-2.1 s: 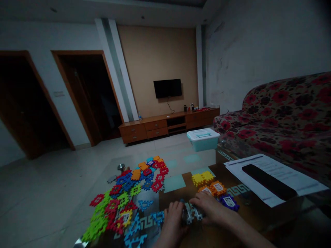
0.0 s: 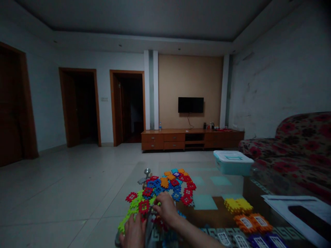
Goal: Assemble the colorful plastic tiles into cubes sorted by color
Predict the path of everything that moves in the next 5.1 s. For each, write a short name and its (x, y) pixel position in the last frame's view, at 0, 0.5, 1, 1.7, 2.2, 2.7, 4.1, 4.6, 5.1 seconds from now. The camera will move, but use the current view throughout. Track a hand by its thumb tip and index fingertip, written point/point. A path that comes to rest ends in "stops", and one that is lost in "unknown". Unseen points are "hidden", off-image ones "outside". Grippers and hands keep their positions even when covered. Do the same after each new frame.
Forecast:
grey tile stack: (223, 238) (223, 238) (223, 238) (224, 234) (226, 232) stops
grey window tile: (156, 205) (218, 205) (240, 232) (236, 236) (237, 234) hidden (241, 231) stops
grey window tile: hidden hidden hidden hidden hidden (191, 197) (194, 211) (218, 227) hidden
left hand: (140, 221)/(140, 215) (174, 227)/(178, 215) outside/(216, 232) outside/(222, 234) (222, 243)/(219, 228) (189, 207)/(183, 200) (192, 214)/(189, 200) (216, 240)/(216, 220) outside/(220, 226)
right hand: (155, 209)/(153, 207) (219, 198)/(215, 197) (239, 223)/(231, 222) outside/(226, 223) outside/(226, 222) (233, 226)/(225, 214) (241, 208)/(234, 204) (246, 202)/(238, 200) (242, 230)/(231, 211)

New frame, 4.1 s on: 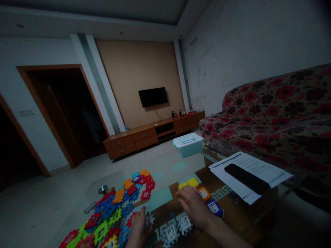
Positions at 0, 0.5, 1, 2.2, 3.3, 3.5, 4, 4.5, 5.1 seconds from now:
grey window tile: (185, 222) (185, 222) (183, 224) (182, 232) (184, 230) (186, 229) stops
grey window tile: (149, 220) (169, 227) hidden hidden hidden hidden hidden hidden hidden
left hand: (146, 225)/(145, 209) (165, 245)/(168, 220) outside/(172, 224) outside/(170, 224) outside/(171, 225) outside/(172, 224) outside/(174, 226) (171, 247)/(170, 228) outside/(169, 230)
right hand: (181, 201)/(176, 200) (186, 192)/(180, 193) (183, 224)/(176, 207) (188, 247)/(175, 227) outside/(174, 219) (182, 208)/(178, 195) (190, 185)/(185, 185) (199, 191)/(191, 188) (191, 202)/(188, 205)

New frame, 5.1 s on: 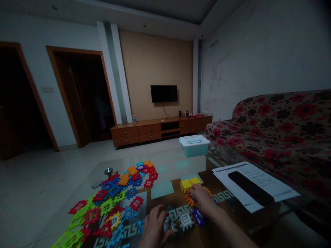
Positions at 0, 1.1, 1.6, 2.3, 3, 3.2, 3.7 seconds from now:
right hand: (193, 197)/(189, 199) (199, 189)/(192, 184) (213, 194)/(207, 197) (216, 197)/(211, 200) (214, 199)/(207, 202) (214, 198)/(208, 202) (205, 220)/(195, 215)

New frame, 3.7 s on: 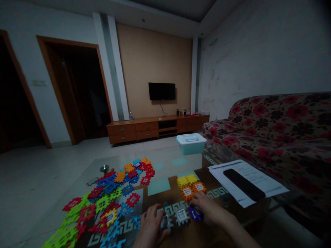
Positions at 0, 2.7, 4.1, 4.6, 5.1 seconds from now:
red tile stack: hidden (162, 181) (167, 187) (169, 185) (173, 186)
left hand: (162, 235)/(166, 216) (141, 204)/(151, 198) unknown
right hand: (201, 215)/(191, 210) (164, 201)/(161, 202) (171, 187)/(165, 184) (174, 184)/(170, 185) (178, 180)/(172, 176)

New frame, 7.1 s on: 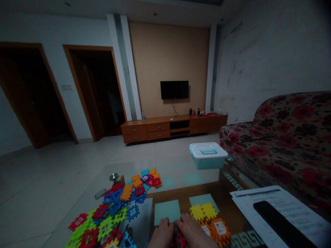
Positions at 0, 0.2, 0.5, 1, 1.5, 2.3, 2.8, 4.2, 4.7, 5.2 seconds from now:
red tile: (156, 183) (156, 183) (156, 183) (156, 183) (152, 183) (182, 230) hidden hidden hidden hidden
red window tile: hidden hidden hidden hidden hidden (151, 181) (151, 181) (152, 181) (150, 189) (172, 213)
purple window tile: (145, 178) (145, 178) (145, 178) (145, 178) (145, 178) (145, 178) (145, 178) hidden hidden (130, 185)
left hand: (170, 244)/(175, 233) outside/(176, 233) outside/(178, 235) (157, 234)/(160, 213) (140, 202)/(144, 193) outside/(170, 227) outside/(175, 231) (146, 188)/(152, 175) (148, 183)/(149, 182) (144, 192)/(145, 190)

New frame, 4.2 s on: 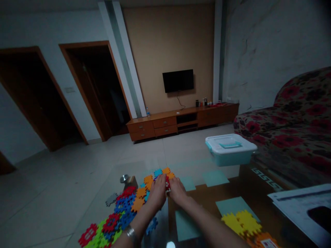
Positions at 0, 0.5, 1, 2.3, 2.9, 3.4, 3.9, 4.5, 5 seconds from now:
red window tile: (168, 183) (166, 192) (203, 231) hidden hidden hidden hidden hidden hidden
red window tile: hidden hidden hidden (129, 192) (129, 192) (129, 192) (125, 195) (192, 219) outside
red window tile: (111, 223) (111, 223) (111, 223) (111, 223) (111, 223) (114, 223) (132, 234) outside outside
left hand: (162, 193)/(166, 176) (163, 184)/(163, 183) (160, 195)/(160, 193) (183, 231)/(187, 207) outside/(198, 234) (117, 228)/(114, 218) (117, 231)/(121, 221) outside/(170, 231) outside
right hand: (171, 193)/(169, 184) (168, 195)/(163, 184) (212, 245)/(192, 218) unknown

